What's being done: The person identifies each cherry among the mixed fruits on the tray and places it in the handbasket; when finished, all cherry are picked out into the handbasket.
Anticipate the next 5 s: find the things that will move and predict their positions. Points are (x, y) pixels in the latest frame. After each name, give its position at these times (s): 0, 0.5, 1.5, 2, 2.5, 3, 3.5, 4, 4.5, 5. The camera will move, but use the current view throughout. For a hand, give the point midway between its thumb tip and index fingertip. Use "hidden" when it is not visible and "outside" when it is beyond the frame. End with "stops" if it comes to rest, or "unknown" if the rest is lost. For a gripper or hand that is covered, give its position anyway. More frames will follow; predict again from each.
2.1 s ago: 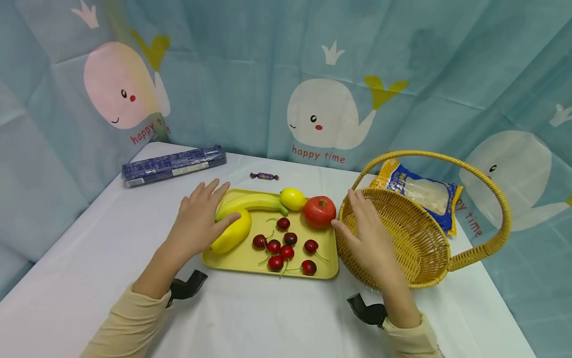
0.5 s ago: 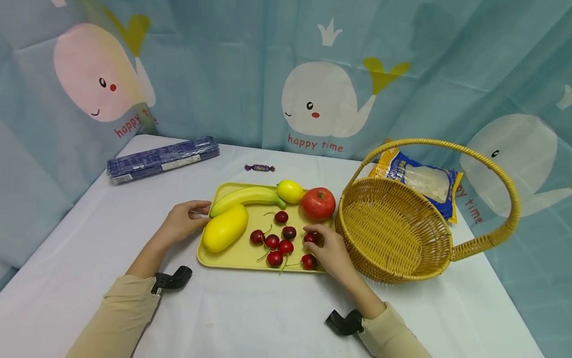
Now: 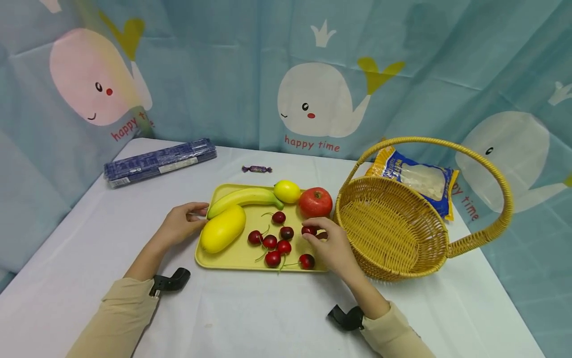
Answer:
dark red cherry: (308, 232) (358, 203) (345, 222) stops
red cherry: (307, 262) (307, 262) (307, 262) (307, 262) (307, 262) (308, 260) (311, 248) (345, 215) (363, 212) (364, 215)
right hand: (297, 232) (350, 202) (352, 210) (327, 216) (291, 255) (297, 266) (300, 252) (336, 216) (356, 211) (356, 214)

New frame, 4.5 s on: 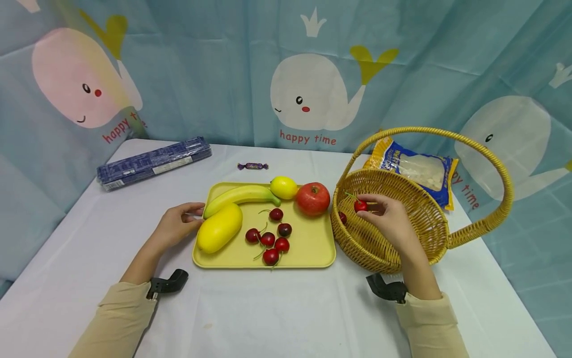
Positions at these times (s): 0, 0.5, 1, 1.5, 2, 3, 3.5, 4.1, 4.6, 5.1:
red cherry: (361, 207) (362, 209) (359, 216) (352, 220) stops
red cherry: (282, 245) (282, 245) (282, 245) (282, 245) (282, 245) (284, 251) (283, 251) (317, 219) (356, 203) (368, 206)
right hand: (353, 205) (354, 209) (354, 211) (350, 200) (294, 225) (273, 254) (274, 252) (309, 218) (351, 202) (363, 203)

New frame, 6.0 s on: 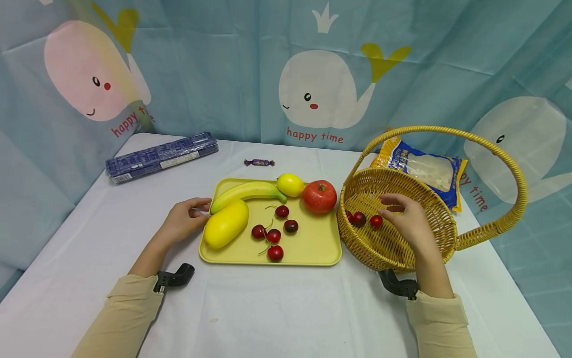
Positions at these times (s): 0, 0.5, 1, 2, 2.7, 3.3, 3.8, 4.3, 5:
red cherry: (275, 253) (275, 253) (275, 253) (275, 254) (289, 242) (364, 218) (380, 227) (368, 235) (368, 235)
red cherry: (273, 236) (273, 236) (273, 236) (273, 236) (280, 238) (303, 250) stops
right hand: (376, 204) (368, 199) (299, 229) (262, 259) (278, 247) (357, 220) (374, 227) (372, 228) (340, 218)

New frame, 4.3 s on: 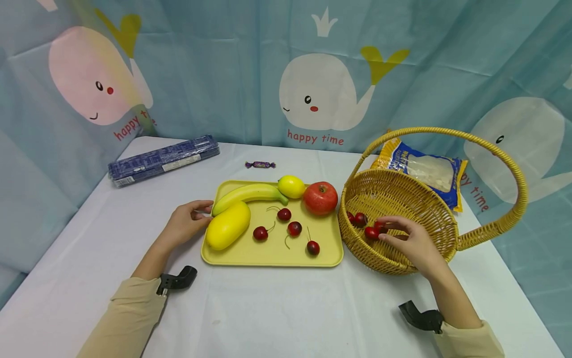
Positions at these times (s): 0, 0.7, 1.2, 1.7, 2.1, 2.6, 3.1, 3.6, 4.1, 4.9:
red cherry: (313, 248) (313, 248) (313, 248) (307, 253) (308, 252) (338, 226) (396, 220) (401, 227) (392, 238) (392, 238)
right hand: (374, 229) (341, 219) (297, 245) (294, 254) (296, 254) (328, 228) (388, 218) (394, 224) (392, 225) (363, 207)

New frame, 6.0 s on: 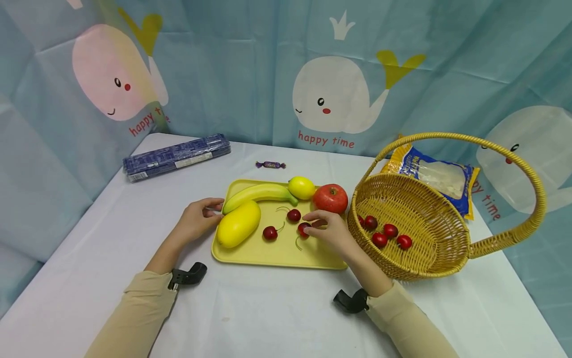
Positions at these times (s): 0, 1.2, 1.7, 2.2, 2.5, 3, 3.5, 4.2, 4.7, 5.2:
dark red cherry: (304, 230) (321, 220) (399, 225) (404, 238) (400, 241) (394, 249) stops
right hand: (298, 226) (314, 222) (394, 223) (398, 236) (394, 239) (397, 233) (376, 213) (290, 212) (282, 218) (281, 221)

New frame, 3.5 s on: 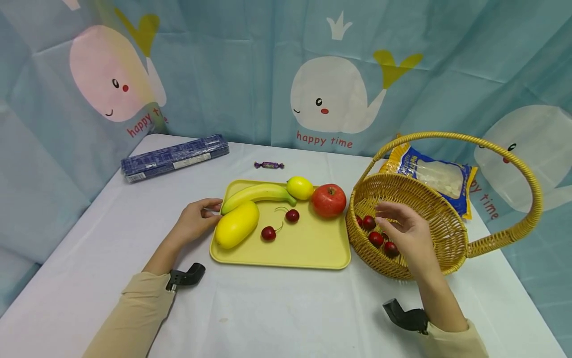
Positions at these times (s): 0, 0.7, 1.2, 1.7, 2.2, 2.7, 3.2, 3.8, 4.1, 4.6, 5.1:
dark red cherry: (292, 216) (292, 216) (291, 217) (290, 219) (337, 212) (408, 214) (411, 220) (402, 225) stops
right hand: (374, 213) (289, 212) (280, 218) (279, 221) (329, 214) (403, 214) (406, 219) (405, 217) (395, 208) (329, 202) (266, 227)

